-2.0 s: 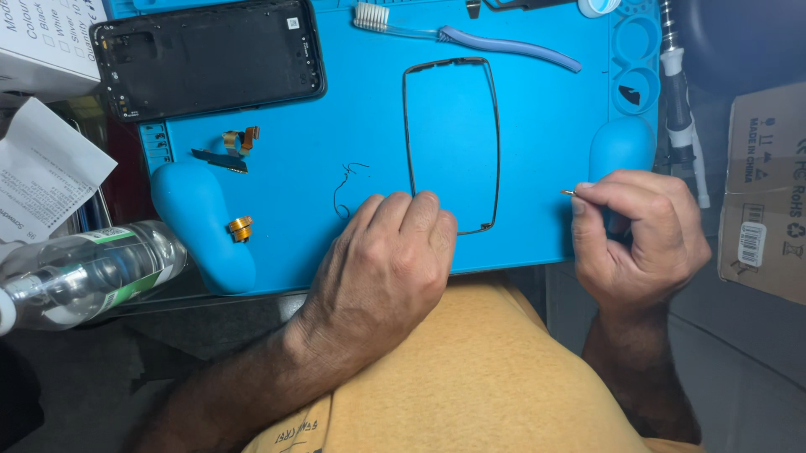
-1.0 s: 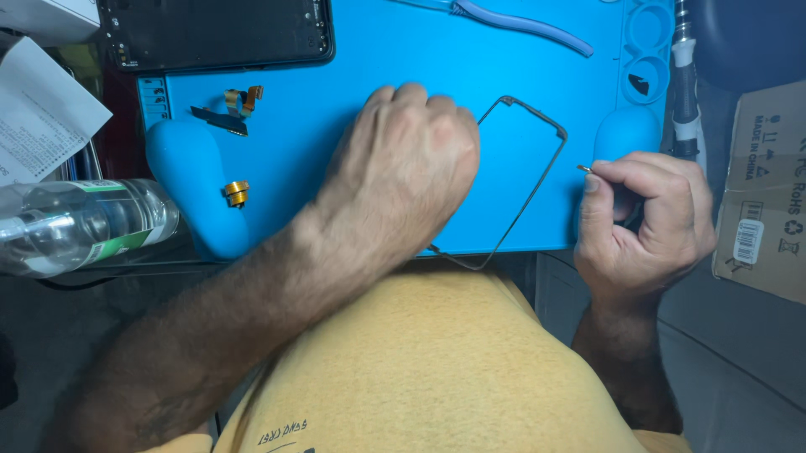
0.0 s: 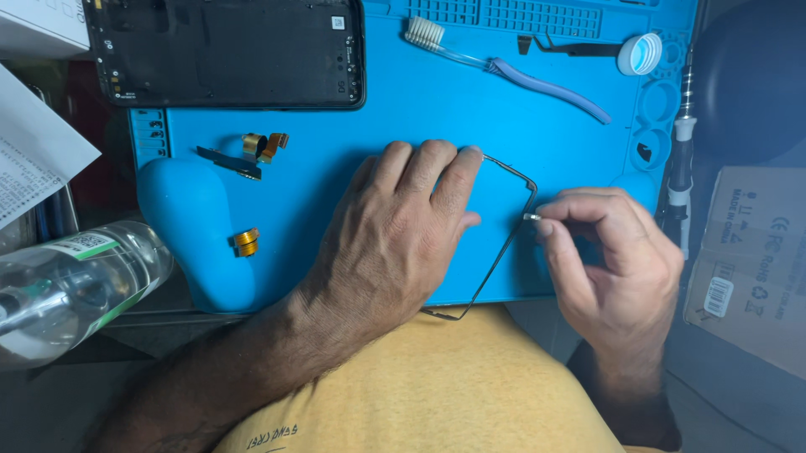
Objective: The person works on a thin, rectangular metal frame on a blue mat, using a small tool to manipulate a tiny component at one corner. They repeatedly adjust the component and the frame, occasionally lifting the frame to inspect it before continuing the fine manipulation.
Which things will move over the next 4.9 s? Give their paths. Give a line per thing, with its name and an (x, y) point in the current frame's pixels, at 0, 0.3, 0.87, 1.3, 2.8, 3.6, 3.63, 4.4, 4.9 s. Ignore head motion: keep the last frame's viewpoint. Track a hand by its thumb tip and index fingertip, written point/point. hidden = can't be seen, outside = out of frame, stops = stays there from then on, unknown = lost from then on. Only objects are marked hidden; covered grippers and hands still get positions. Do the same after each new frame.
thin black rectangular phone frame: (463, 233) (460, 233) (461, 232) (463, 233) (476, 232) (477, 235) (477, 235) (492, 242) (487, 236)
small metal blade tool: (533, 218) (515, 167) (516, 174) (510, 169) (506, 163) (510, 163) (515, 164) (528, 163) (536, 163)
left hand: (481, 227)/(475, 154) (477, 201)/(476, 153) (480, 193)/(484, 161) (486, 213)/(481, 162) (454, 182)/(481, 164) (451, 185)/(479, 162) (451, 186)/(480, 162) (509, 155)/(505, 188) (493, 147)/(493, 184)
right hand: (548, 213)/(548, 215) (530, 160)/(531, 170) (532, 168)/(530, 175) (525, 164)/(524, 167) (522, 159)/(519, 160) (528, 160)/(528, 167) (531, 161)/(531, 168) (552, 164)/(556, 167) (554, 165)/(558, 165)

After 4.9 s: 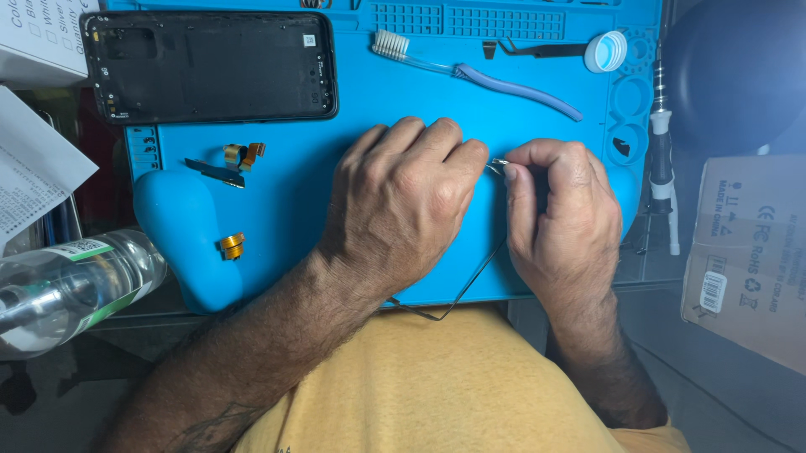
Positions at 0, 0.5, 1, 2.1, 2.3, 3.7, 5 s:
left hand: (453, 148)/(454, 183) (468, 161)/(465, 180) (464, 171)/(462, 177) (452, 165)/(454, 170) (447, 167)/(448, 167) (437, 165)/(448, 159) (412, 128)/(432, 130)
right hand: (519, 164)/(522, 164) (515, 167)/(521, 165) (514, 165)/(524, 162) (518, 161)/(523, 162) (518, 160)/(524, 160) (519, 158)/(527, 157) (505, 156)/(508, 161)

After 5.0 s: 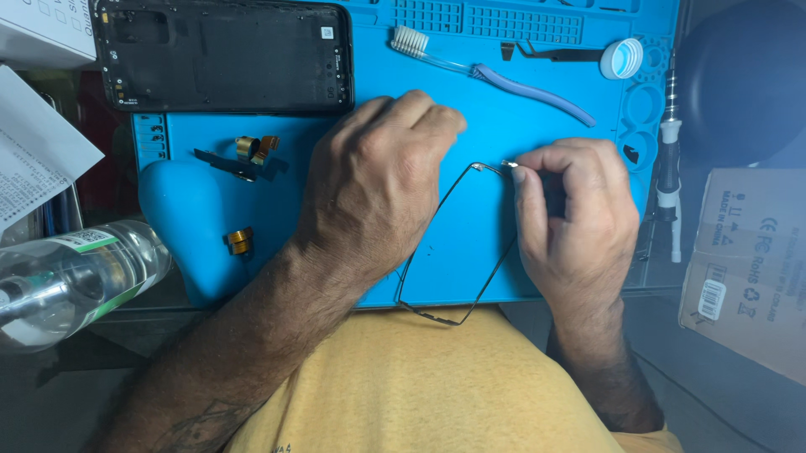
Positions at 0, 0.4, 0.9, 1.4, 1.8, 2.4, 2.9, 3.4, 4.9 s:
thin black rectangular phone frame: (462, 243) (456, 242) (460, 243) (455, 244) (470, 244) (479, 248) (479, 248) (477, 268) (391, 252)
small metal blade tool: (511, 165) (484, 169) (489, 172) (486, 169) (524, 169) (585, 170) (600, 172) (597, 170) (591, 136)
left hand: (433, 130)/(454, 132) (429, 159)/(428, 195) (441, 157)/(441, 190) (446, 160)/(447, 185) (477, 150)/(459, 160) (493, 179)/(487, 176) (475, 226)/(474, 204) (497, 168)/(485, 186) (469, 219)/(469, 219)
right hand: (524, 162)/(528, 167) (507, 165)/(504, 173) (508, 168)/(508, 175) (503, 166)/(505, 173) (538, 169)/(539, 174) (597, 170)/(593, 173) (608, 179)/(600, 178) (608, 171)/(606, 181) (505, 188)/(513, 203)

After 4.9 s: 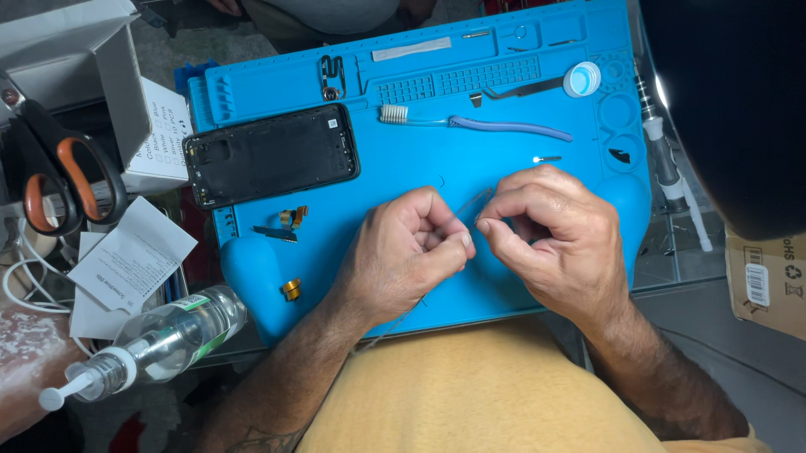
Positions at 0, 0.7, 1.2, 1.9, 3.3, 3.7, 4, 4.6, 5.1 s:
thin black rectangular phone frame: (409, 283) (282, 295) (266, 381) (234, 402) (167, 417) (234, 411) (241, 414) (228, 422) (238, 405)
small metal blade tool: (547, 159) (547, 159) (541, 163) (343, 310) (653, 206) (405, 342) (414, 270) (444, 277) (468, 249)
left hand: (463, 245)/(463, 245) (393, 233)/(393, 232) (318, 306)/(311, 307) (289, 345)/(281, 341) (255, 360)/(251, 351) (311, 348)/(306, 341) (317, 334)/(307, 330) (302, 332)/(296, 329) (305, 326)/(299, 323)
right hand: (480, 215)/(488, 226) (585, 193)/(584, 204) (546, 168)/(548, 147) (352, 304)/(357, 309) (652, 203)/(657, 172) (411, 336)/(408, 338) (422, 266)/(417, 204) (457, 278)/(438, 267) (471, 252)/(470, 242)

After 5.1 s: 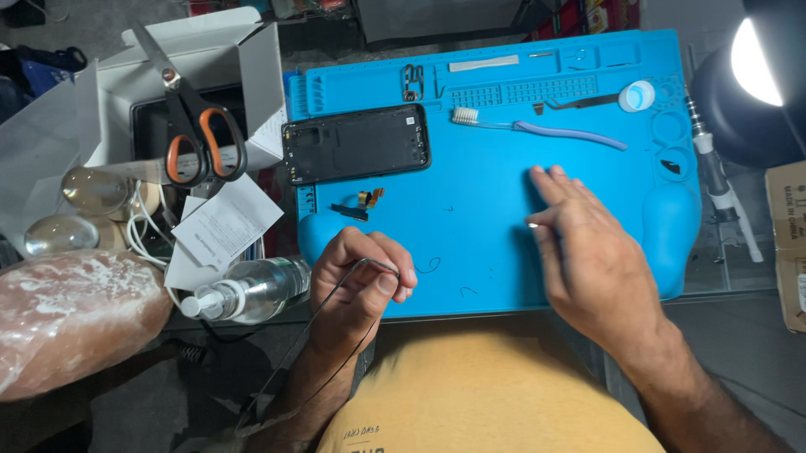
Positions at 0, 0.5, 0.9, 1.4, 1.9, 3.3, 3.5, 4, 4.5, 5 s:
thin black rectangular phone frame: (321, 346) (320, 349) (372, 277) (468, 248) (504, 189) (502, 191) (497, 197) (490, 216) (483, 228) (490, 239)
small metal blade tool: (535, 225) (533, 264) (594, 244) hidden hidden (560, 259) (566, 254) (579, 236) (564, 250) (560, 239)
left hand: (392, 276)/(385, 274) (394, 273)/(385, 272) (440, 228)/(436, 214) (548, 278)/(541, 277) (500, 249)/(500, 257) (538, 255)/(520, 245) (536, 225)/(543, 226) (542, 254)/(547, 206) (544, 263)/(539, 239) (535, 205)/(524, 217)
right hand: (535, 231)/(533, 224) (542, 267)/(527, 234) (606, 240)/(595, 234) (572, 232)/(583, 224) (572, 236)/(586, 238) (572, 253)/(574, 253) (576, 251)/(583, 248) (589, 245)/(587, 236) (579, 248)/(577, 253) (577, 239)/(574, 241)

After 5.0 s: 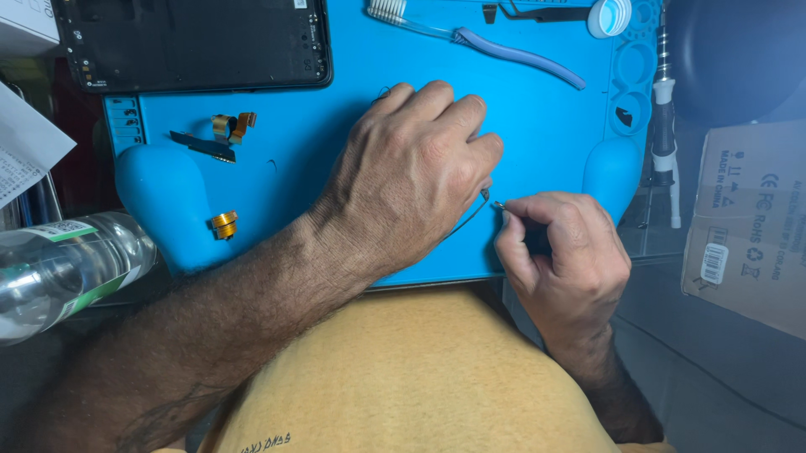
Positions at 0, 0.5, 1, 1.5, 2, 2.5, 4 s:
thin black rectangular phone frame: (413, 201) (414, 221) (414, 221) (412, 221) (413, 222) (413, 221) (419, 222)
small metal blade tool: (499, 205) (499, 194) (494, 191) (493, 191) (494, 192) (493, 190) (500, 189)
left hand: (474, 158)/(459, 175) (488, 169)/(458, 156) (495, 179)/(464, 164) (492, 173)/(463, 165) (493, 175)/(463, 165) stops
right hand: (518, 206)/(515, 210) (516, 196)/(515, 200) (512, 191)/(511, 197) (510, 193)/(509, 197) (511, 192)/(508, 196) (513, 190)/(508, 195) (511, 191)/(518, 196)

